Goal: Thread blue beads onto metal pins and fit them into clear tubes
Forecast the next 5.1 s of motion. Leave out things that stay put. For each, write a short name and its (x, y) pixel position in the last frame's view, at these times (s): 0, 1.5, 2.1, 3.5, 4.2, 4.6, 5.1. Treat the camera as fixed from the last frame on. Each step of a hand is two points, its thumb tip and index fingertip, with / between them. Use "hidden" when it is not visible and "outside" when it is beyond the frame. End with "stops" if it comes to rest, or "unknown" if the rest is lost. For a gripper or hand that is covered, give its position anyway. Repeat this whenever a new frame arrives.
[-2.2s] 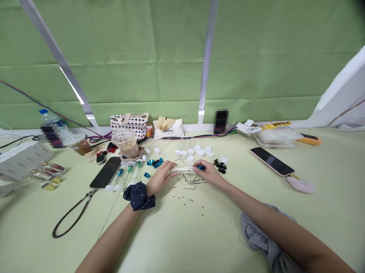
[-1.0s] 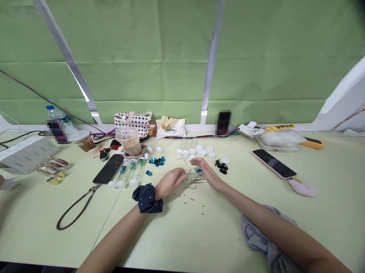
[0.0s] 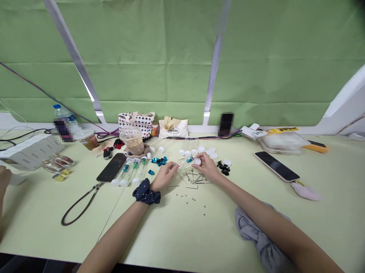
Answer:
clear plastic tube: (183, 164) (190, 175) (192, 176) (172, 157) (133, 159) hidden hidden
blue bead on metal pin: (189, 160) (198, 172) (199, 172) (176, 153) hidden hidden hidden
white tube cap: (197, 162) (205, 166) (205, 167) (179, 150) (138, 154) hidden hidden
left hand: (178, 166)/(180, 169) (193, 179)/(189, 179) (194, 180)/(189, 180) (171, 163)/(167, 162) (133, 165)/(140, 161) unknown
right hand: (194, 165)/(196, 159) (196, 165)/(200, 168) (199, 165)/(201, 170) (198, 160)/(197, 157) (194, 166)/(194, 164) stops

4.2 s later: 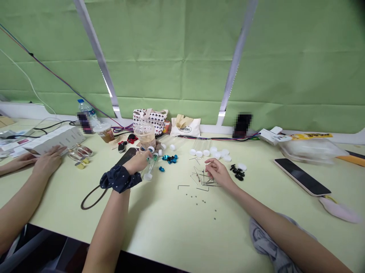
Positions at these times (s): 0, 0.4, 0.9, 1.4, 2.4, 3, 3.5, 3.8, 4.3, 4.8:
blue bead: hidden hidden hidden hidden (177, 162) (181, 163) (190, 171) (190, 173) (194, 176) (196, 178)
right hand: (207, 166)/(206, 164) (207, 167)/(206, 165) (206, 167)/(206, 166) (206, 168)/(204, 168) (200, 178)/(197, 175) (200, 179)/(201, 180) (205, 169)/(205, 171) stops

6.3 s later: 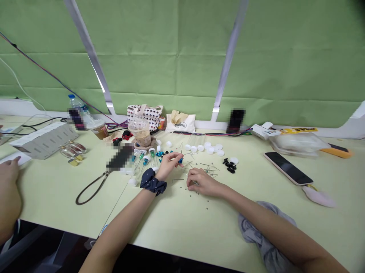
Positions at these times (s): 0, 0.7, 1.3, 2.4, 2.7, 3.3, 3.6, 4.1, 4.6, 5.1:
tiny metal screw: hidden hidden hidden hidden hidden hidden hidden (200, 190) (208, 197) (208, 199)
right hand: (189, 189)/(189, 188) (193, 176)/(192, 179) (197, 179)/(197, 183) (194, 179)/(193, 182) (194, 181)/(192, 184) (195, 183)/(189, 183) (199, 185)/(193, 186) (210, 189)/(202, 192) (217, 200)/(209, 199) (216, 203)/(210, 201)

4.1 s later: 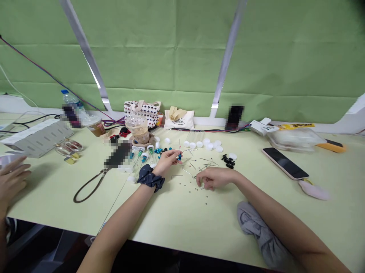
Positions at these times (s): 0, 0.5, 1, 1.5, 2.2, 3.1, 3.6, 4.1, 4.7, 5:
blue bead: (180, 157) (180, 157) (180, 158) (180, 158) (180, 158) (180, 158) (180, 158) (182, 159) (185, 158) (187, 159)
thin metal pin: (180, 146) (180, 145) (180, 146) (181, 146) (181, 146) (181, 147) (181, 147) (181, 147) (184, 147) (187, 150)
tiny metal screw: (199, 186) (207, 193) (207, 195) (206, 196) (206, 195) (206, 194) (206, 194) (194, 167) (188, 157) (189, 158)
left hand: (180, 152)/(182, 154) (181, 152)/(183, 154) (181, 152)/(183, 155) (181, 153)/(183, 155) (181, 153)/(183, 155) (182, 153)/(184, 156) (182, 154)/(183, 156) (182, 154)/(184, 156) (185, 157)/(187, 154) (187, 162)/(188, 157)
right hand: (209, 185)/(201, 188) (216, 195)/(208, 195) (215, 199)/(209, 197) (214, 199)/(207, 198) (213, 198)/(207, 198) (211, 196)/(204, 198) (212, 194)/(205, 198) (202, 170)/(194, 170) (194, 160)/(187, 158) (196, 159)/(189, 157)

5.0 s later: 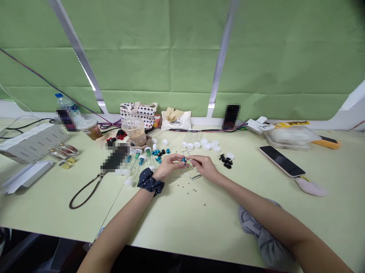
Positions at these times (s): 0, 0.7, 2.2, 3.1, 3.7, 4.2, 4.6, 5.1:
left hand: (185, 164)/(185, 158) (188, 166)/(185, 161) (189, 168)/(184, 164) stops
right hand: (193, 161)/(186, 159) (192, 163)/(185, 161) (193, 161)/(192, 165) stops

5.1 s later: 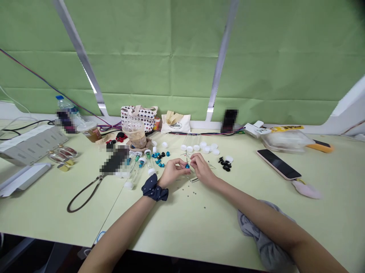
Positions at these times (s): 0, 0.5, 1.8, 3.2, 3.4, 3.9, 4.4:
blue bead: (187, 166) (188, 167) (184, 164) (179, 158) (179, 158) (181, 160) (187, 164)
thin metal pin: (186, 157) (187, 157) (184, 155) (179, 149) (178, 149) hidden hidden
left hand: (191, 171)/(186, 167) (192, 171)/(186, 167) (188, 168)/(184, 164) (179, 157)/(180, 156) (179, 157)/(180, 157) (181, 159)/(181, 158) (187, 166)/(186, 162)
right hand: (193, 164)/(192, 165) (193, 163)/(192, 166) (193, 161)/(191, 160) (221, 159)/(217, 160) (221, 159)/(217, 161) (213, 156)/(212, 157) (191, 167)/(192, 166)

